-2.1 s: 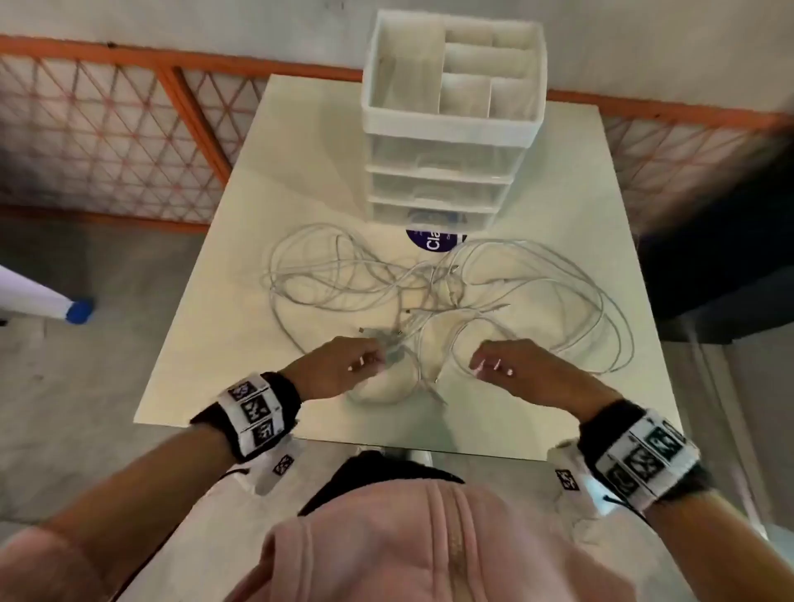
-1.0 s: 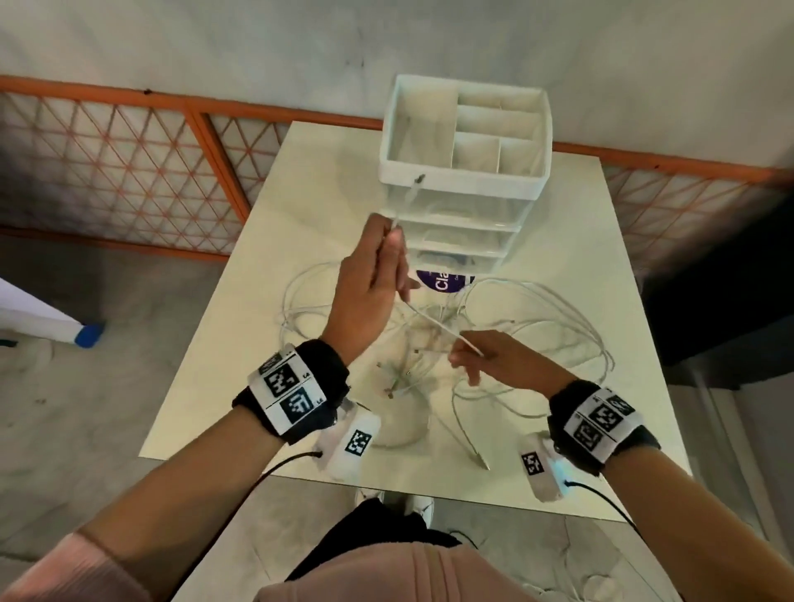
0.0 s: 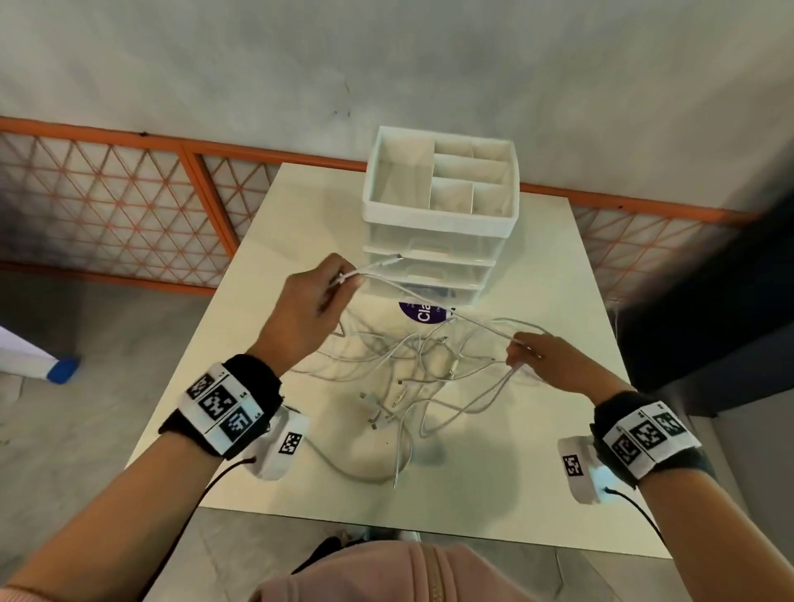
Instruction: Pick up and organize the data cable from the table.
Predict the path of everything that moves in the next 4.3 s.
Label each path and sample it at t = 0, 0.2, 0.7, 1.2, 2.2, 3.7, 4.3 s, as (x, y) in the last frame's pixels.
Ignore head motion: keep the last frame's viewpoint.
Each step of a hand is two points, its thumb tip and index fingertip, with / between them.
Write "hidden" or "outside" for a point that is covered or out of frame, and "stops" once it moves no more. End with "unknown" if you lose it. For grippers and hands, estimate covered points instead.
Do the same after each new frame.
bunch of white data cables: (416, 354) (410, 354) (416, 371) (423, 371) (418, 372) (415, 363) (412, 359)
left hand: (357, 276)/(345, 286) (300, 275)/(292, 285) (419, 305)/(437, 287) (383, 235)/(395, 237) (395, 334)/(391, 348) (273, 245)/(279, 252) (336, 239)/(349, 255)
right hand: (513, 346)/(513, 365) (524, 348)/(524, 355) (450, 345)/(443, 339) (495, 361)/(494, 354) (434, 450)/(404, 452) (528, 354)/(551, 383) (492, 288)/(507, 319)

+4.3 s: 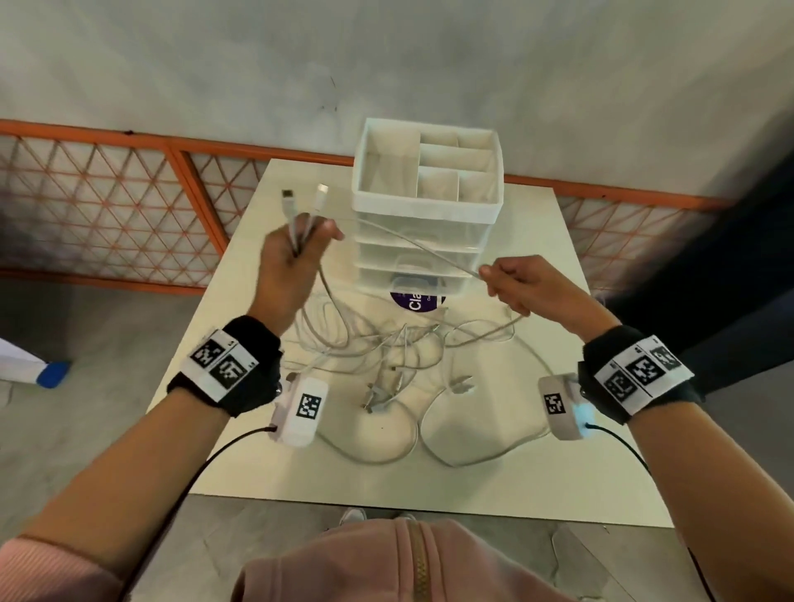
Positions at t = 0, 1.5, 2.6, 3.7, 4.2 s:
bunch of white data cables: (403, 341) (382, 345) (410, 346) (421, 339) (418, 330)
left hand: (326, 224)/(340, 239) (315, 205)/(316, 243) (347, 295)/(337, 307) (436, 240)/(420, 258) (427, 227)/(429, 258)
right hand: (478, 269)/(494, 299) (402, 311)/(403, 309) (494, 318)/(500, 285) (437, 256)/(442, 258) (429, 247)/(461, 221)

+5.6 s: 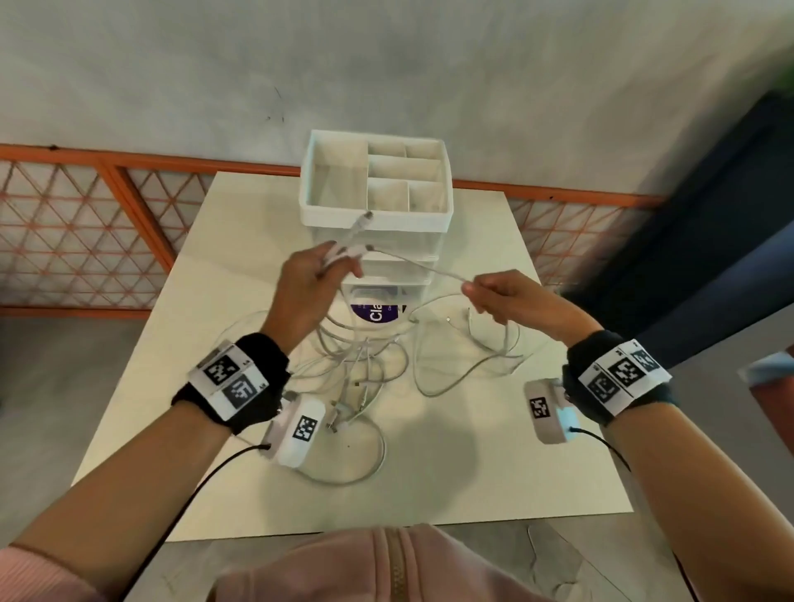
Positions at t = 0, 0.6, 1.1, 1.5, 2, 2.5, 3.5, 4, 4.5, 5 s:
bunch of white data cables: (370, 345) (375, 343) (351, 358) (347, 388) (342, 405) (353, 380) (347, 364) (346, 359) (359, 360) (358, 365)
left hand: (352, 258)/(362, 274) (318, 268)/(305, 296) (360, 248)/(344, 277) (310, 347)/(287, 375) (304, 366)/(293, 396) (354, 328)/(331, 335) (309, 274)/(285, 300) (261, 266)/(266, 281) (340, 275)/(343, 273) (345, 273)/(344, 303)
right hand: (460, 287)/(482, 314) (513, 249)/(517, 271) (351, 371)/(345, 339) (375, 408)/(418, 418) (382, 385)/(373, 380) (339, 309)/(348, 304) (375, 258)/(373, 264) (422, 295)/(426, 306) (352, 241)/(349, 259) (361, 267)/(380, 291)

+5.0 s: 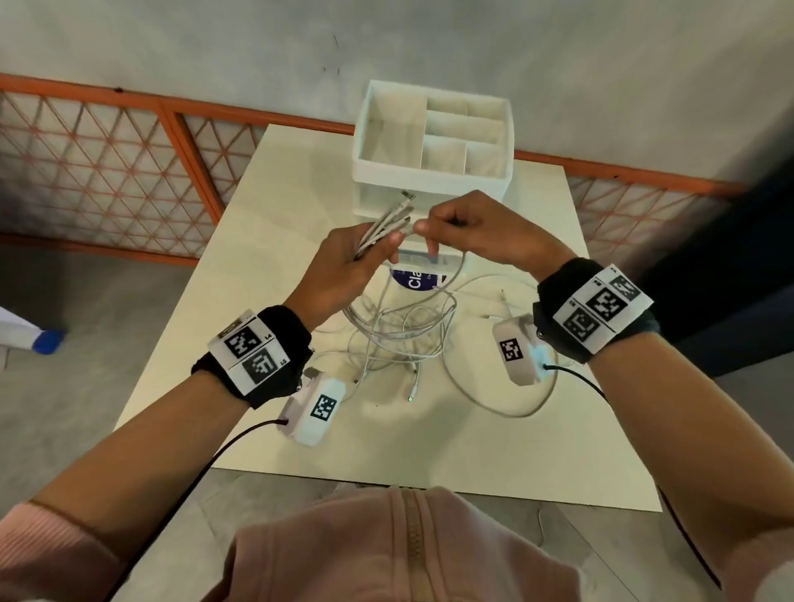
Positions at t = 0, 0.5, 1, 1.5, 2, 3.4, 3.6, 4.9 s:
bunch of white data cables: (399, 325) (388, 311) (387, 309) (398, 323) (386, 353) (412, 339) (411, 340) (400, 321)
left hand: (396, 230)/(392, 260) (337, 197)/(343, 232) (306, 221)/(307, 251) (348, 286)/(346, 299) (359, 328)/(373, 341) (398, 244)/(385, 250) (379, 226)/(383, 253) (363, 229)/(353, 234)
right hand: (413, 224)/(430, 252) (415, 274)/(409, 249) (446, 177)/(438, 186) (515, 175)/(503, 192) (433, 304)/(436, 304) (380, 199)/(388, 195) (384, 180)/(397, 193) (384, 203)/(393, 223)

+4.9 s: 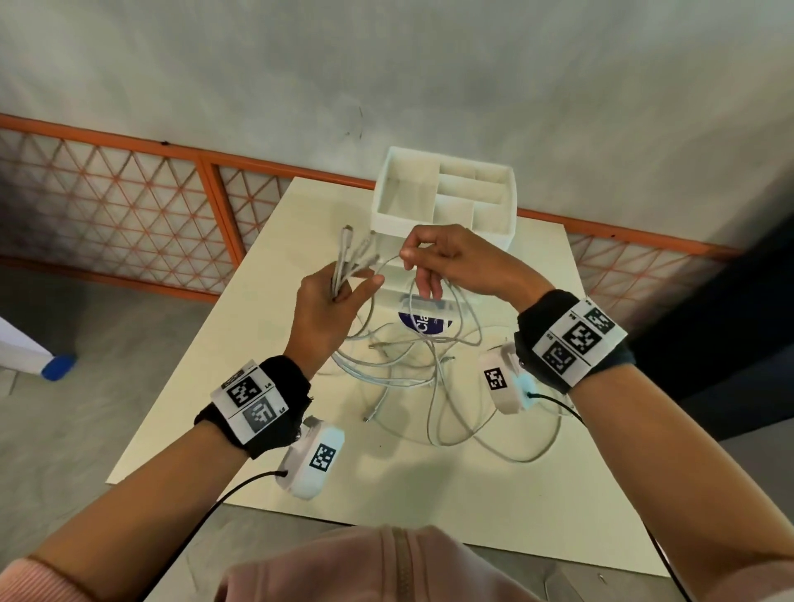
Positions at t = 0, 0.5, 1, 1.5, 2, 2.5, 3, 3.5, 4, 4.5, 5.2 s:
bunch of white data cables: (409, 360) (421, 361) (430, 359) (414, 403) (398, 420) (400, 386) (413, 373) (414, 356) (431, 361) (444, 360) (454, 358)
left hand: (380, 274)/(370, 278) (332, 261)/(323, 283) (384, 259)/(379, 284) (358, 311)/(341, 340) (310, 363)/(297, 394) (343, 300)/(326, 317) (379, 269)/(372, 287) (316, 230)/(310, 250) (416, 287)/(403, 300) (382, 252)/(371, 274) (381, 280)/(359, 299)
right hand: (400, 253)/(407, 270) (485, 296)/(495, 312) (472, 266)/(480, 297) (469, 345)/(466, 345) (389, 393)/(387, 396) (376, 258)/(379, 259) (395, 250)/(383, 283) (472, 283)/(498, 318) (444, 249)/(465, 284) (544, 235)/(561, 277) (574, 164)/(576, 188)

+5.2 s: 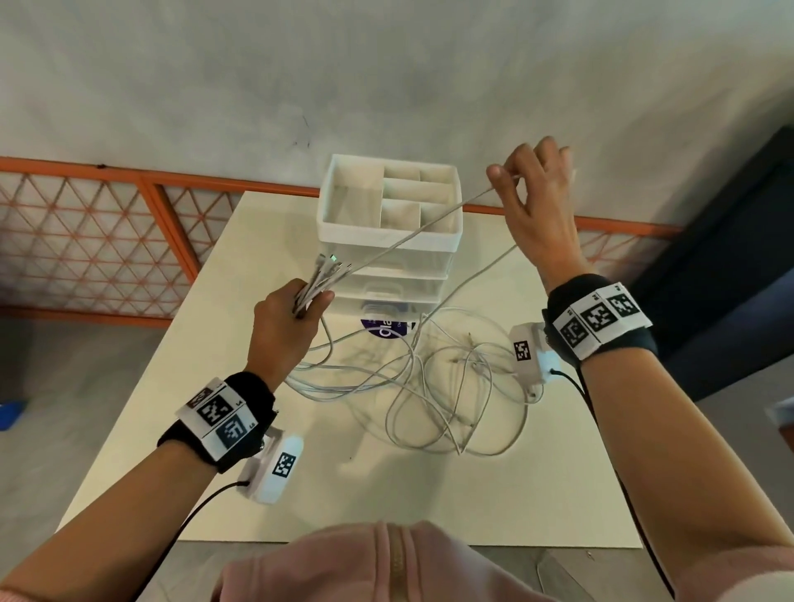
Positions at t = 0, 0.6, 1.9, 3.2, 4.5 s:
bunch of white data cables: (407, 362) (400, 356) (411, 352) (391, 357) (392, 334)
left hand: (328, 291)/(307, 313) (318, 248)/(338, 274) (341, 273)/(345, 297) (351, 273)/(366, 289) (360, 249)/(371, 272)
right hand: (499, 161)/(507, 183) (389, 276)/(415, 314) (482, 239)/(460, 231) (403, 267)/(392, 259) (382, 229)/(389, 222)

